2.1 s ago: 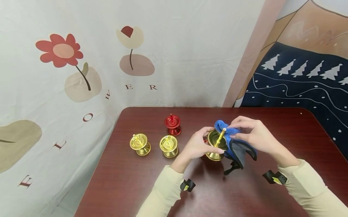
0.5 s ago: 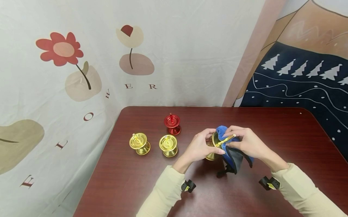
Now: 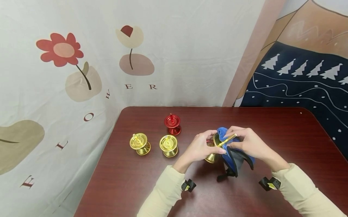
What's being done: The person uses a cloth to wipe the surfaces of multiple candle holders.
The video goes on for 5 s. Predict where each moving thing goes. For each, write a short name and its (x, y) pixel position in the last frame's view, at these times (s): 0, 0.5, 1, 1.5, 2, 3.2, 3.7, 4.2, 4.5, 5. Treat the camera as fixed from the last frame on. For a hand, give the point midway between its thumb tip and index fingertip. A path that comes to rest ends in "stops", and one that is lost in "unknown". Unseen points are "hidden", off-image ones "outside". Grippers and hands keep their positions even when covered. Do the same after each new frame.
blue and gray cloth: (234, 151) (240, 145) (235, 147) (235, 150) (240, 147) (233, 150) (234, 149) (231, 151) (235, 149) (237, 147)
left hand: (217, 142) (213, 142) (212, 137) (213, 141) (214, 141) stops
right hand: (220, 143) (228, 133) (221, 137) (221, 143) (229, 138) (222, 140) (221, 139) (220, 139) (222, 137) (223, 137)

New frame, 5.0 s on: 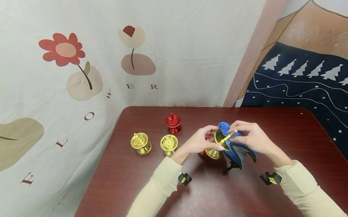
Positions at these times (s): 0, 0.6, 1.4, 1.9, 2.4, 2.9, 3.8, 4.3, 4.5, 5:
gold candle holder: (218, 144) (215, 139) (216, 142) (213, 133) (217, 130) (217, 130) (217, 131) stops
blue and gray cloth: (237, 146) (232, 150) (239, 146) (234, 149) (231, 147) (232, 145) (228, 145) stops
left hand: (216, 139) (214, 138) (210, 134) (204, 124) (211, 132) (213, 136) stops
right hand: (223, 137) (221, 137) (231, 131) (226, 137) (223, 134) stops

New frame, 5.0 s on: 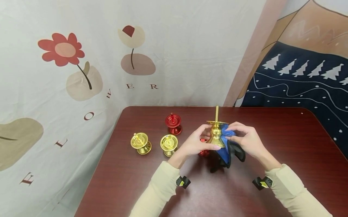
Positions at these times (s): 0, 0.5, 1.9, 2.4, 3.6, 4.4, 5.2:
gold candle holder: (216, 133) (214, 133) (219, 133) (220, 137) (192, 145) (168, 168) (165, 175)
blue and gray cloth: (229, 146) (229, 145) (230, 149) (232, 151) (237, 145) stops
left hand: (211, 137) (212, 137) (211, 137) (210, 135) (185, 138) (160, 165) (157, 173)
right hand: (221, 134) (217, 136) (225, 134) (226, 136) (240, 129) (241, 131) (241, 132)

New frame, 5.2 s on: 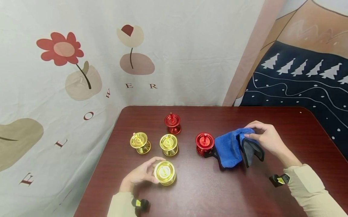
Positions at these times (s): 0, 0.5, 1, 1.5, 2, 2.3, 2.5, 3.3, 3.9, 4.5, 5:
gold candle holder: (169, 145) (169, 145) (169, 145) (168, 145) (167, 141) (168, 130) (174, 126) (214, 133) (216, 138) stops
blue and gray cloth: (237, 146) (237, 147) (237, 148) (238, 149) (238, 148) (238, 145) (240, 141) (240, 130) (234, 143) (232, 147) (232, 148)
left hand: (157, 173) (153, 155) (161, 142) (163, 143) (162, 139) (164, 129) (170, 125) (212, 132) (216, 135) stops
right hand: (240, 131) (240, 131) (239, 133) (240, 133) (240, 132) (241, 128) (242, 123) (235, 113) (223, 129) (220, 138) (220, 136)

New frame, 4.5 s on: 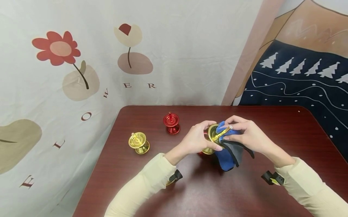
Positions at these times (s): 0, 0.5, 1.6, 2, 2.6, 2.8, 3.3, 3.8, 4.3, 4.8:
gold candle holder: (213, 138) (213, 138) (213, 140) (214, 138) (213, 143) (214, 143) (213, 128) (213, 132) (214, 139) (212, 133)
blue and gray cloth: (230, 146) (230, 147) (236, 142) (235, 146) (232, 154) (236, 148) (237, 139) (229, 147) stops
left hand: (215, 136) (215, 136) (213, 136) (214, 133) (214, 137) (214, 136) (209, 125) (212, 131) (214, 135) (211, 130)
right hand: (218, 137) (218, 135) (225, 127) (223, 127) (220, 138) (225, 134) (227, 121) (218, 134) (220, 133) (219, 131)

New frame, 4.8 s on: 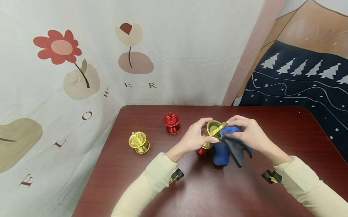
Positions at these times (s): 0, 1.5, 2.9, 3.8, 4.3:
gold candle holder: (213, 133) (212, 136) (209, 126) (217, 128) (218, 127)
blue and gray cloth: (229, 145) (229, 142) (231, 134) (229, 140) (230, 139)
left hand: (212, 130) (210, 130) (205, 120) (213, 127) (214, 131)
right hand: (220, 131) (218, 127) (228, 117) (225, 121) (226, 120)

